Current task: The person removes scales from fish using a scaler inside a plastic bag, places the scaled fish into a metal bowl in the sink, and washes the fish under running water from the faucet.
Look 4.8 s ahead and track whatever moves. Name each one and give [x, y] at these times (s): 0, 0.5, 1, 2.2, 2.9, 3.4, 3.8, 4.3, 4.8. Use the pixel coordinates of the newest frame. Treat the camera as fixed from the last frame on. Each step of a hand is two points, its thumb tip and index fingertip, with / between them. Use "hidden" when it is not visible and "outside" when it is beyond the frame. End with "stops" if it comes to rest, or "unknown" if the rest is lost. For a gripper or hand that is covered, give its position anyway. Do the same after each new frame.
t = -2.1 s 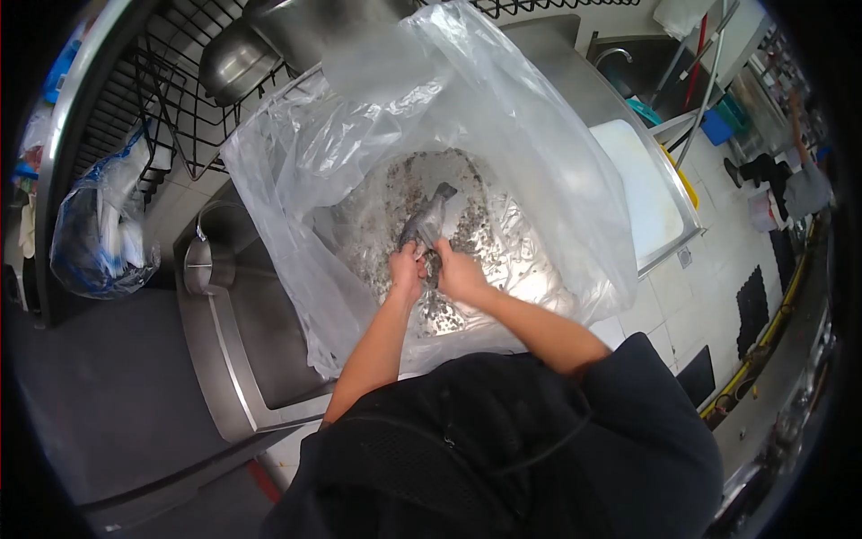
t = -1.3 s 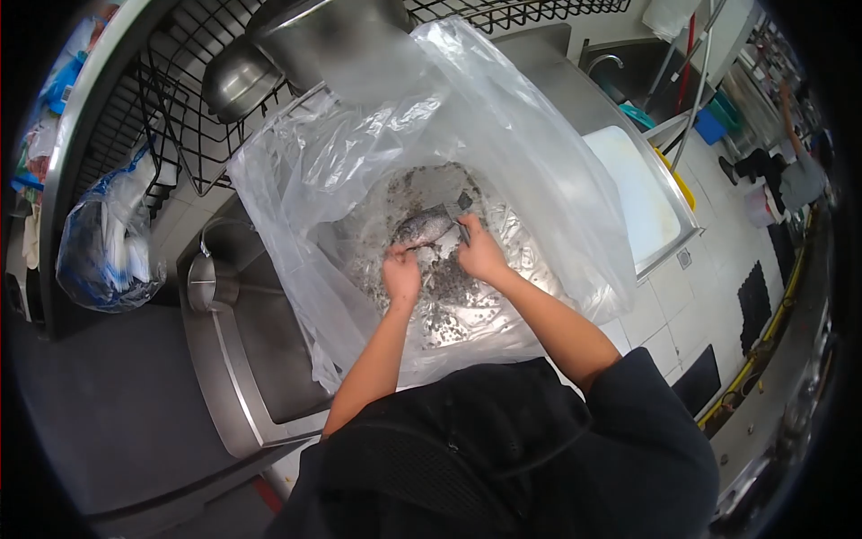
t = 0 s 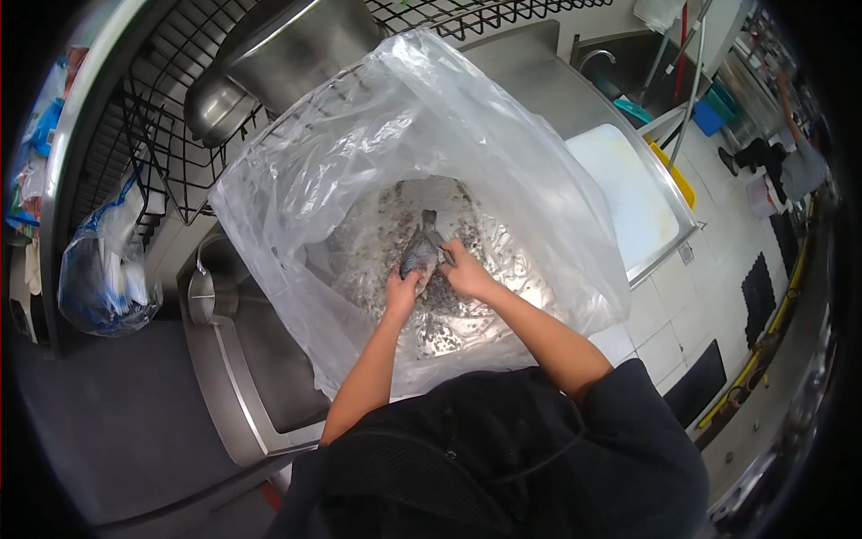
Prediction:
metal fish scaler: [443, 249] [437, 256] [438, 268] [432, 270] [440, 278] [432, 275] [439, 281] [447, 250] [432, 267]
left hand: [417, 266]/[412, 257] [408, 265]/[410, 266] [400, 263]/[404, 266] [400, 259]/[401, 261] [399, 259]/[396, 258] [404, 256]/[398, 255] [401, 256]/[401, 258] [403, 263]/[402, 264] [409, 264]/[416, 269]
right hand: [443, 265]/[445, 243] [442, 273]/[439, 254] [448, 276]/[441, 256] [444, 288]/[439, 268] [452, 281]/[446, 261] [451, 288]/[445, 269] [449, 287]/[446, 267] [457, 274]/[453, 249] [446, 277]/[439, 256]

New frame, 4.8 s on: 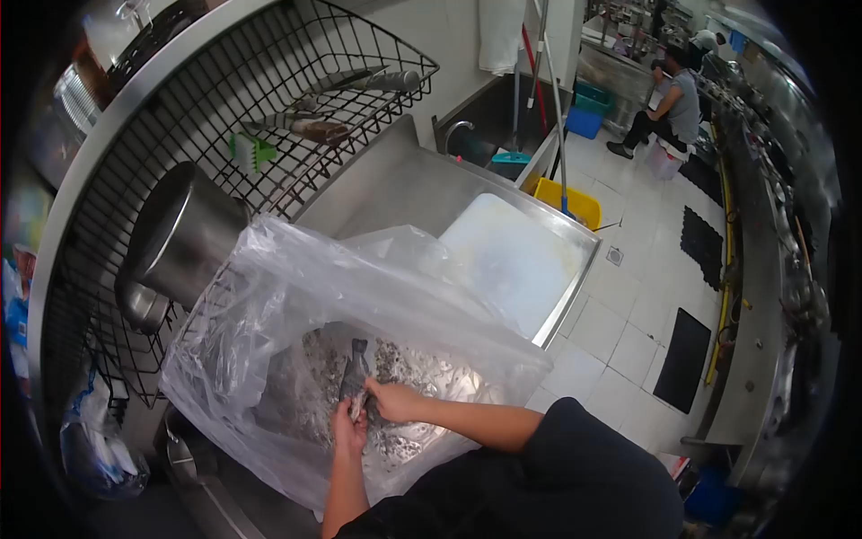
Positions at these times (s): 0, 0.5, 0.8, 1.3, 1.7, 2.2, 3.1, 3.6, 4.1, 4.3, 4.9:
dark gray fish: [353, 377] [348, 380] [345, 384] [347, 388] [349, 386] [351, 384] [353, 379] [353, 377] [355, 381] [355, 374] [311, 492]
metal fish scaler: [365, 392] [364, 387] [367, 396] [371, 364] [367, 388] [364, 382] [373, 385] [373, 403] [413, 396] [416, 405] [420, 449]
left hand: [347, 394]/[354, 396] [339, 396]/[344, 397] [342, 397]/[346, 399] [345, 399]/[346, 401] [349, 399]/[349, 401] [356, 401]/[351, 399] [351, 398]/[347, 396] [342, 399]/[348, 393] [344, 392]/[351, 401] [348, 386]/[351, 396] [314, 506]/[308, 489]
right hand: [380, 397]/[367, 380] [378, 390]/[363, 378] [378, 398]/[362, 385] [382, 378]/[369, 361] [375, 399]/[364, 384] [373, 397]/[361, 380] [380, 399]/[371, 381] [381, 410]/[371, 390] [414, 407]/[409, 384] [415, 419]/[413, 395] [406, 452]/[412, 429]

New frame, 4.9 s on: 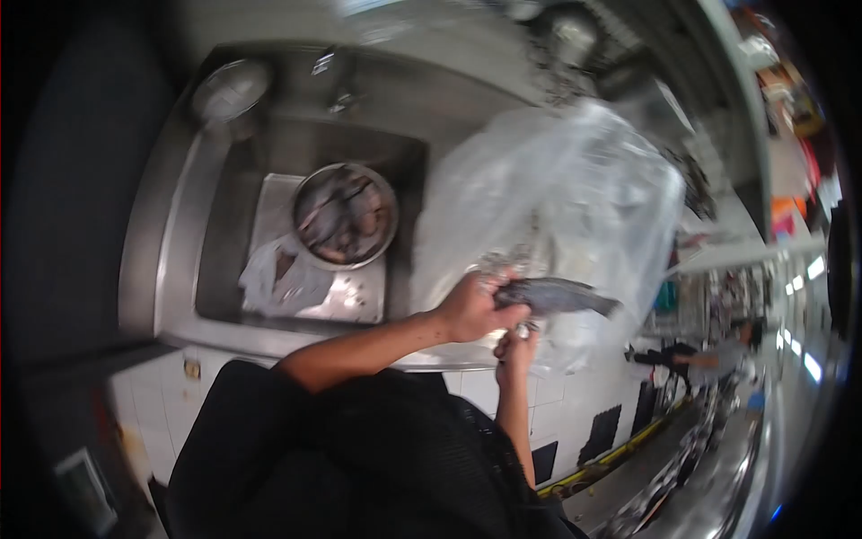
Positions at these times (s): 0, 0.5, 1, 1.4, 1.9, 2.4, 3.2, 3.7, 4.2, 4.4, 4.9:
dark gray fish: [547, 295] [327, 192] hidden hidden hidden hidden hidden hidden hidden hidden hidden
pinkish gray fish: hidden hidden hidden hidden hidden hidden hidden [249, 281] [545, 291] [539, 251] [509, 227]
metal fish scaler: [513, 333] [526, 314] [510, 326] [500, 305] [504, 310] [502, 305] [514, 323] [524, 298] [546, 295] [554, 297] [539, 229]
left hand: [516, 306]/[512, 285] [322, 210]/[315, 209] [368, 202]/[366, 208] [378, 204]/[374, 208] [381, 213]/[376, 217] [378, 222]/[372, 225] [270, 278]/[264, 268] [217, 294]/[211, 277] [527, 283]/[525, 271] [526, 248]/[523, 254] [503, 233]/[496, 231]
right hand: [507, 325]/[521, 315] [511, 319]/[529, 314] [497, 328]/[514, 327] [485, 307]/[503, 308] [488, 313]/[507, 314] [487, 307]/[506, 306] [519, 317]/[515, 315] [529, 293]/[526, 287] [552, 295]/[546, 282] [561, 297]/[552, 287] [536, 246]/[542, 228]

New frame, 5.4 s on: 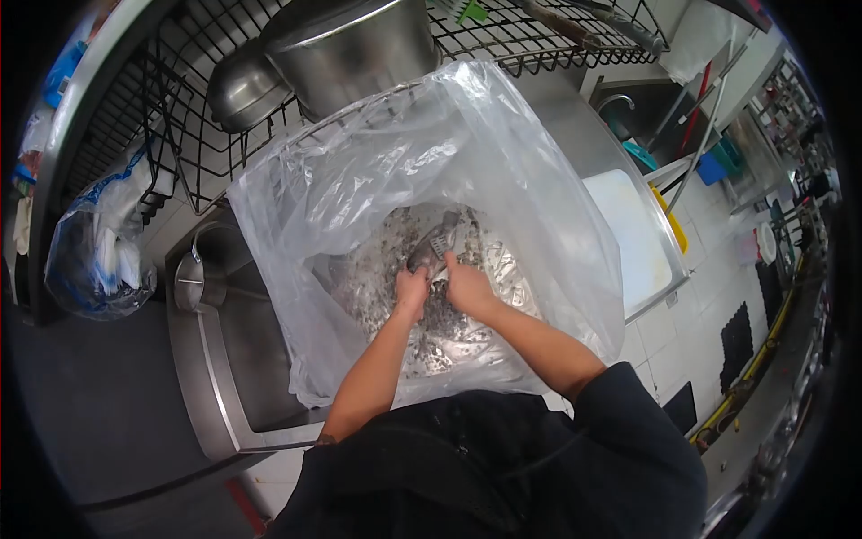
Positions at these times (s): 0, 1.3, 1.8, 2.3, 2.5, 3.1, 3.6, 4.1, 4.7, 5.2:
metal fish scaler: [443, 255] [441, 269] [448, 263] [456, 257] [452, 262] [463, 248] [443, 274] [448, 280] [452, 264] [451, 259]
left hand: [426, 264]/[420, 257] [435, 272]/[428, 272] [434, 272]/[426, 274] [432, 275]/[425, 275] [432, 275]/[424, 274] [433, 275]/[428, 279] [429, 272]/[429, 281] [422, 267]/[422, 271] stops
right hand: [459, 273]/[455, 250] [454, 283]/[449, 260] [459, 277]/[451, 257] [460, 276]/[453, 254] [457, 274]/[451, 253] [464, 272]/[459, 250] [454, 289]/[446, 266] [455, 295]/[452, 273] [456, 281]/[452, 260] [454, 282]/[450, 259]

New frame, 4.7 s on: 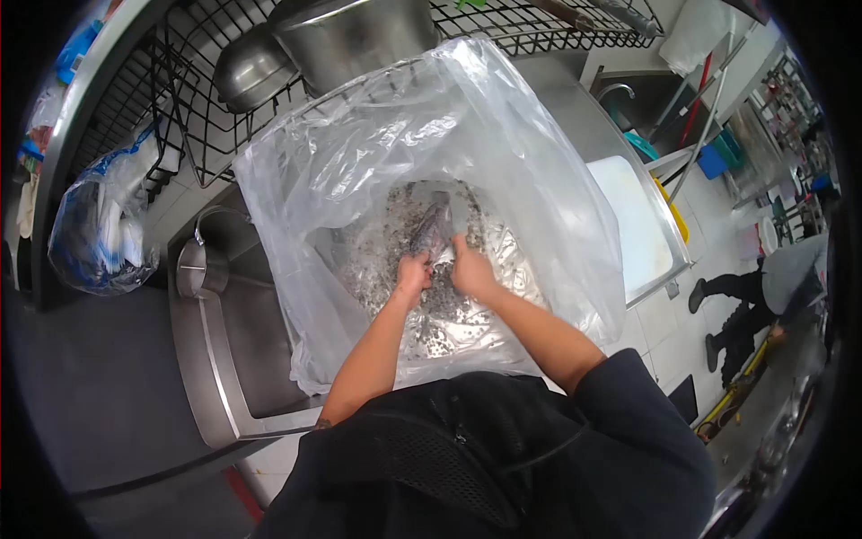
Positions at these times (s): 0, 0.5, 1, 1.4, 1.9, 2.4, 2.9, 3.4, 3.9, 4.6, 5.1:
metal fish scaler: [454, 245] [453, 240] [453, 249] [450, 251] [459, 236] [441, 248] [434, 250] [451, 256] [456, 250] [459, 222] [435, 254]
right hand: [457, 262]/[454, 241] [455, 264]/[451, 241] [463, 261]/[458, 239] [461, 268]/[452, 245] [461, 256]/[453, 233] [448, 261]/[441, 242] [457, 259]/[451, 239] [456, 271]/[453, 249] [456, 266]/[452, 243] [465, 247]/[462, 224] [448, 260]/[437, 240]

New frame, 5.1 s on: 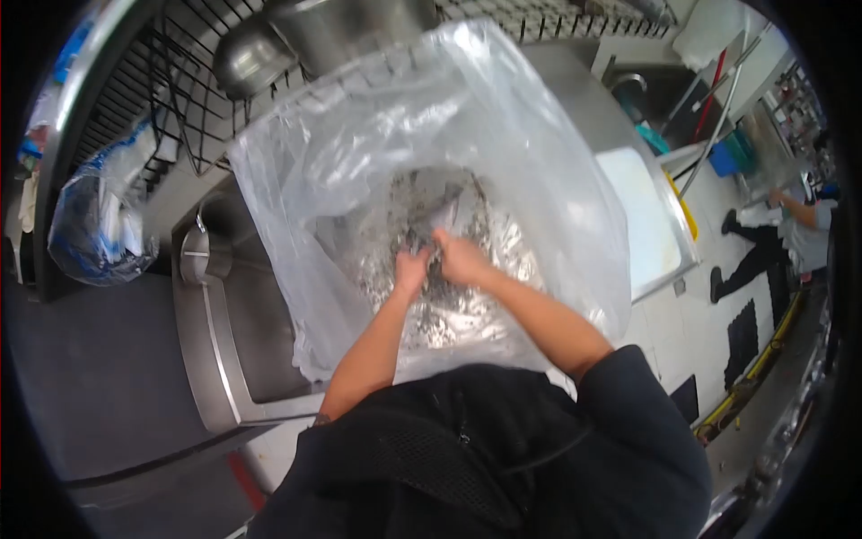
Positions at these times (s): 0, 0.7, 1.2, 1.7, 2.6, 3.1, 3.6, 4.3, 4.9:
pinkish gray fish: [432, 225] [435, 225] [435, 227] [441, 221] [443, 220] [444, 216] [458, 217] [458, 217] [457, 206]
metal fish scaler: [438, 243] [456, 213] [456, 218] [437, 240] [441, 240] [491, 236] [503, 257] [497, 259] [517, 245]
left hand: [428, 243]/[418, 232] [433, 247]/[417, 238] [436, 247]/[419, 233] [433, 242]/[418, 230] [436, 245]/[416, 233] [428, 221]/[427, 224] [364, 205]/[368, 203] [405, 240]/[395, 225] [454, 231]/[434, 224]
right hand: [452, 249]/[440, 228] [460, 237]/[451, 214] [467, 237]/[458, 212] [455, 254]/[449, 230] [461, 250]/[453, 227] [487, 247]/[493, 224] [498, 270]/[505, 245] [492, 267]/[499, 248] [521, 267]/[521, 244]

